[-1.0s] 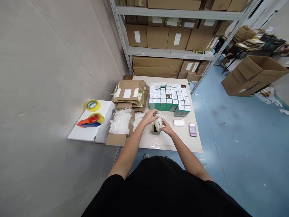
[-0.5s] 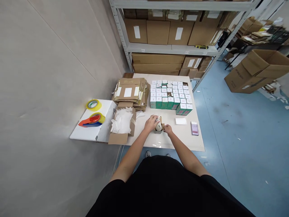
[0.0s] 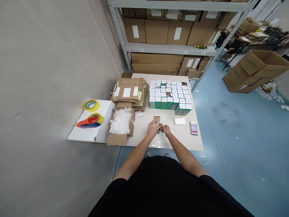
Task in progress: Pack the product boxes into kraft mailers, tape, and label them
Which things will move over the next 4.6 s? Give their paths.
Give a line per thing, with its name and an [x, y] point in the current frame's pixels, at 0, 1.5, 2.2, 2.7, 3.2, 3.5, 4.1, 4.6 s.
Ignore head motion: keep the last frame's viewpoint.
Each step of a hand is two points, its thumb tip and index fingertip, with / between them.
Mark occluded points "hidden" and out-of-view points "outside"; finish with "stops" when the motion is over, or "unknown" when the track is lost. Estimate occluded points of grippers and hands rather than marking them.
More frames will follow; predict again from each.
green and white product box: [158, 128] [156, 127] [157, 128] [157, 128] [157, 128] [153, 123] [148, 119] [148, 117]
left hand: [160, 126]/[158, 123] [154, 126]/[154, 122] [155, 131]/[157, 125] [156, 131]/[157, 126] [155, 129]/[154, 124] [150, 124]/[151, 119] [144, 119]/[141, 113] [150, 115]/[149, 110]
right hand: [160, 125]/[163, 127] [159, 132]/[159, 127] [160, 129]/[161, 126] [160, 130]/[160, 128] [158, 129]/[160, 128] [155, 123]/[156, 123] [150, 118]/[151, 118] [164, 118]/[165, 112]

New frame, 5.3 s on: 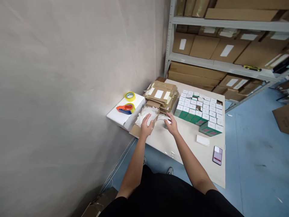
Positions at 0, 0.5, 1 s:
left hand: [152, 120]/[151, 114] [124, 116]/[124, 111] [107, 116]/[108, 112]
right hand: [165, 120]/[166, 113] [128, 111]/[127, 106] [124, 114]/[126, 111]

